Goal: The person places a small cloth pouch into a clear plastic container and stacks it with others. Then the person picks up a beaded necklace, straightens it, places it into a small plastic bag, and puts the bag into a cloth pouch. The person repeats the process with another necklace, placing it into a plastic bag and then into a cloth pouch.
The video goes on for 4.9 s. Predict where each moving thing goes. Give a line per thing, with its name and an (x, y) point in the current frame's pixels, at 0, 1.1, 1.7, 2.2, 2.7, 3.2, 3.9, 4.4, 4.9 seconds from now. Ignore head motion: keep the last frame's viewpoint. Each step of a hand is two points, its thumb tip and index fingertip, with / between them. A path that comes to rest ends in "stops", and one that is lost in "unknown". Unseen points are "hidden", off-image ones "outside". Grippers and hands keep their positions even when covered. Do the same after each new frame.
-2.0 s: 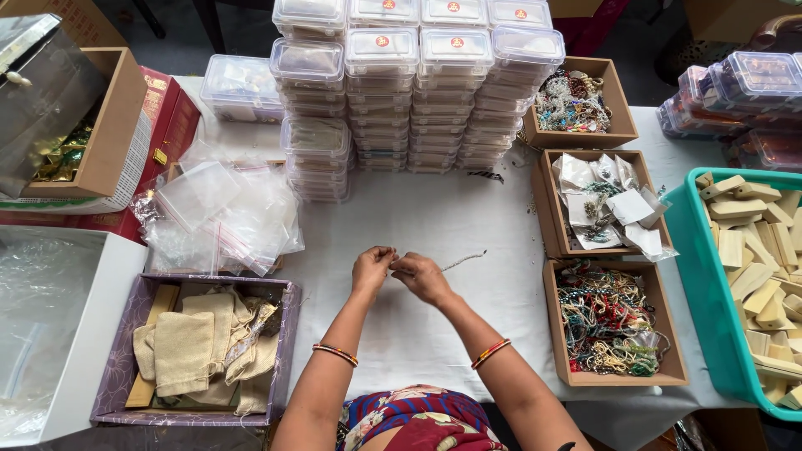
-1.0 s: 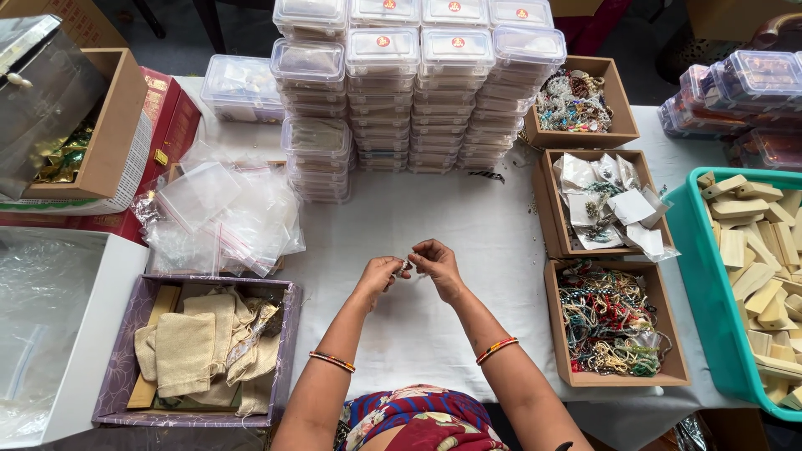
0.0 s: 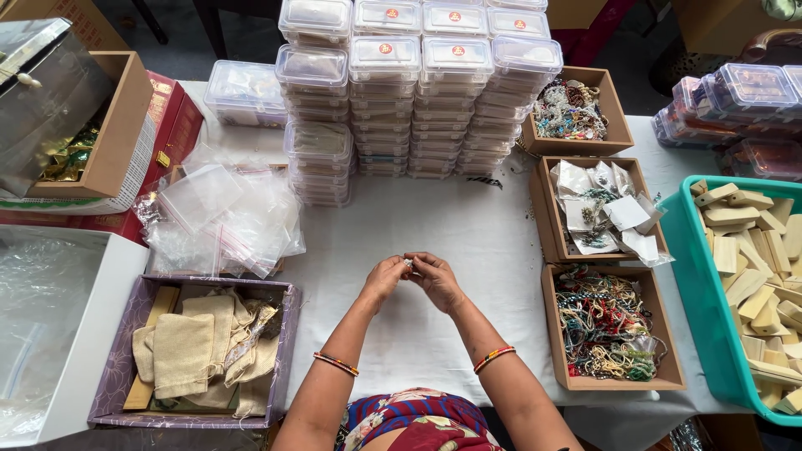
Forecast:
beaded necklace: (409, 264) (405, 262) (401, 258) (410, 260) (410, 257) (418, 266) (430, 277) (416, 278) (410, 278)
small clear plastic bag: hidden hidden hidden hidden hidden hidden (198, 251) (350, 228) (388, 254)
left hand: (404, 266)/(409, 274) (404, 262)/(400, 261) (402, 257)/(398, 258) (407, 255)/(412, 261) (413, 266)/(407, 254) (408, 282)/(397, 250) (207, 270)/(196, 255) (359, 255)/(363, 246) (400, 271)/(396, 271)
right hand: (415, 257)/(406, 255) (419, 257)/(418, 254) (408, 261)/(403, 263) (416, 257)/(415, 248) (425, 257)/(414, 253) (411, 258)/(404, 253) (434, 271)/(430, 264) (420, 270)/(415, 265) (415, 264)/(410, 268)

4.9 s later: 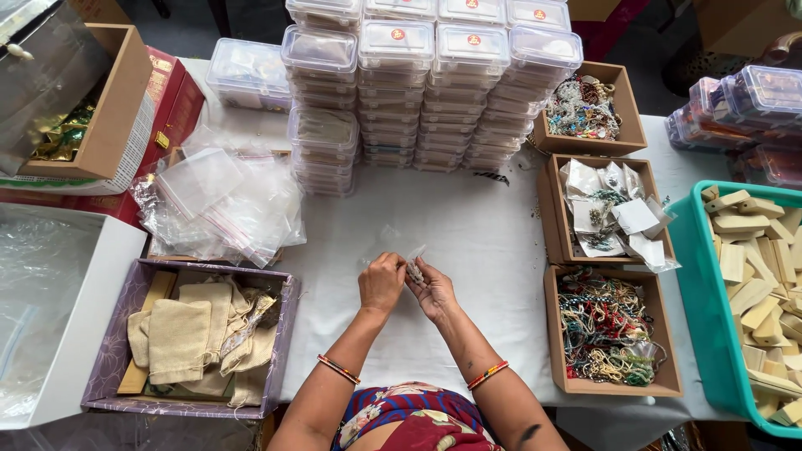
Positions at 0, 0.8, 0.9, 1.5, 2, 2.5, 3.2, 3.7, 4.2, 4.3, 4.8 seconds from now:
small clear plastic bag: (393, 247) (397, 252) (396, 251) (428, 253) (410, 283) (410, 277) (408, 269) stops
beige cloth pouch: hidden hidden hidden hidden hidden hidden hidden hidden hidden (243, 346) (237, 317)
left hand: (405, 264)/(401, 264) (393, 269)/(402, 255) (394, 267)/(402, 252) (396, 251)/(413, 238) (375, 304)/(394, 285) (397, 274)/(389, 274) (259, 291)/(250, 295) (207, 351)/(190, 339) (263, 375)/(258, 345) (261, 356)/(253, 341) (216, 350)/(213, 335)
right hand: (421, 258)/(414, 261) (426, 252)/(416, 256) (436, 247)/(413, 259) (456, 249)/(460, 238) (443, 307)/(430, 292) (426, 276)/(433, 262) (418, 285)/(417, 264) stops

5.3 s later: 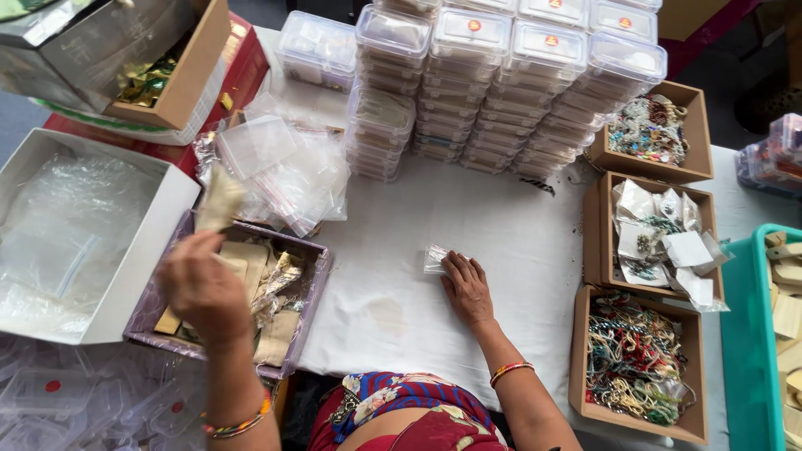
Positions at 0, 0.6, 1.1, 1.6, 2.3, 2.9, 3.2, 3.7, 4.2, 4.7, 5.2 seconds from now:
small clear plastic bag: (436, 259) (445, 291) (435, 266) (428, 268) (416, 273) (421, 271) (423, 265) hidden hidden hidden hidden
beige cloth pouch: (219, 200) (401, 228) (401, 228) (398, 229) (399, 228) (402, 231) (401, 231) (405, 235) (418, 240) stops
left hand: (200, 247)/(212, 236) (406, 257)/(412, 252) (402, 267)/(415, 249) (402, 269)/(413, 251) (399, 274)/(413, 249) (404, 271)/(421, 254) (403, 270)/(421, 253) (409, 275)/(425, 260) (406, 275)/(413, 257) (408, 273)/(414, 265) (404, 276)/(401, 235)
right hand: (443, 277)/(445, 258) (447, 287)/(455, 281) (441, 261)/(447, 259) (433, 264)/(452, 248) (416, 263)/(418, 256) (425, 255)/(434, 254) (421, 259)/(433, 253) (430, 260)/(439, 241) (431, 272)/(434, 250) (420, 266)/(428, 250) (445, 272)/(445, 261)

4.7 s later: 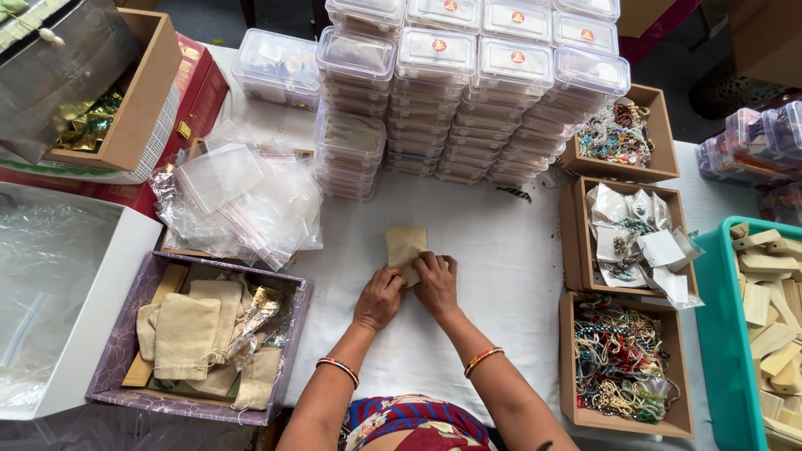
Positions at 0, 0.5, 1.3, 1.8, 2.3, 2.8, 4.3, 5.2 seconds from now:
beige cloth pouch: (406, 253) (409, 258) (410, 260) (411, 257) (415, 273) (425, 294) stops
left hand: (397, 288)/(402, 280) (394, 293)/(387, 252) (399, 282)/(400, 277) (409, 276)/(407, 275) (402, 302)/(408, 294) (417, 304)/(420, 296) (423, 301)/(416, 284) (418, 286)/(406, 255)
right hand: (409, 281)/(415, 263) (434, 284)/(434, 273) (429, 276)/(419, 276) (440, 295)/(423, 278) (429, 304)/(419, 296) (437, 298)/(434, 297) (437, 302)/(433, 279) (436, 290)/(443, 269)

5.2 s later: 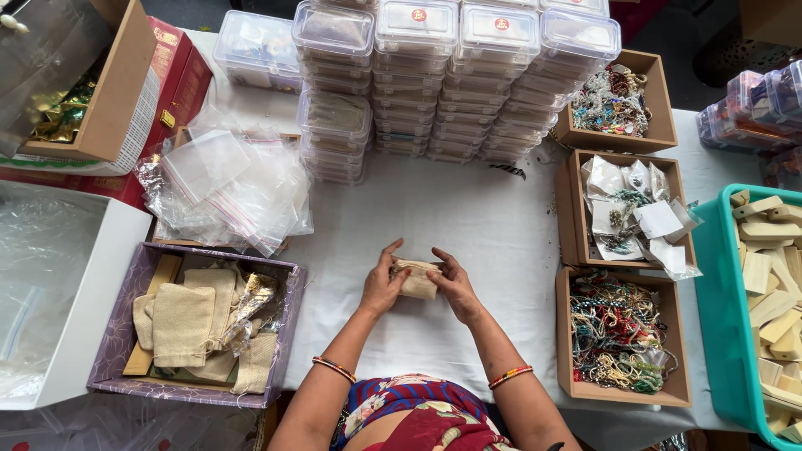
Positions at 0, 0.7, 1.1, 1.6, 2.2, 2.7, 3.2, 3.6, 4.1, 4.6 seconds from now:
beige cloth pouch: (417, 278) (415, 261) (405, 266) (413, 287) (461, 269) (457, 265) (458, 266) (458, 267) (454, 274) (389, 275)
clear plastic lidded container: hidden hidden hidden hidden hidden hidden outside (368, 294) (396, 259) (395, 263)
left hand: (409, 267)/(396, 237) (400, 272)/(407, 268) (398, 286)/(404, 281) (399, 263)/(398, 252) (145, 367)/(94, 373) (163, 421)/(153, 410) outside (344, 262)/(354, 244) (403, 282)/(388, 266) (396, 294)/(372, 255)
right hand: (426, 271)/(434, 250) (437, 272)/(431, 272) (400, 302)/(409, 262) (413, 275)/(408, 278) (470, 265)/(462, 260) (467, 260)/(459, 256) (468, 263)/(459, 258) (468, 264)/(459, 258) (466, 271)/(457, 264) (401, 278)/(398, 271)

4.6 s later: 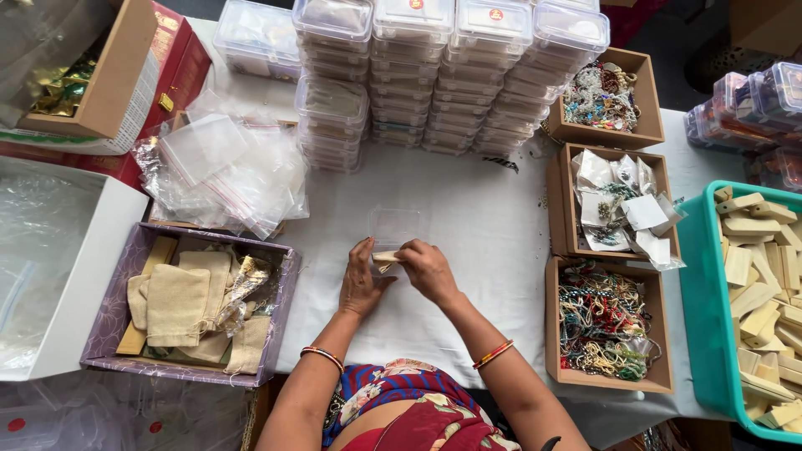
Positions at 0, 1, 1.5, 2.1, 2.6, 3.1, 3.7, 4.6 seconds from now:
beige cloth pouch: (388, 258) (396, 258) (400, 266) (396, 269) (395, 224) (386, 163) stops
clear plastic lidded container: (395, 248) (397, 250) (400, 266) (396, 269) (395, 224) (386, 163) stops
left hand: (395, 279)/(372, 239) (392, 268)/(385, 264) (393, 274)/(388, 260) (390, 293)/(389, 273) (395, 289)/(391, 252) (389, 286)/(386, 254) (386, 284)/(380, 265) (384, 285)/(379, 267)
right hand: (400, 262)/(398, 254) (406, 265)/(411, 249) (420, 270)/(421, 268) (412, 292)/(416, 267) (409, 251)/(413, 222) (402, 195)/(399, 167) (403, 188)/(398, 162) (379, 216)/(388, 180)

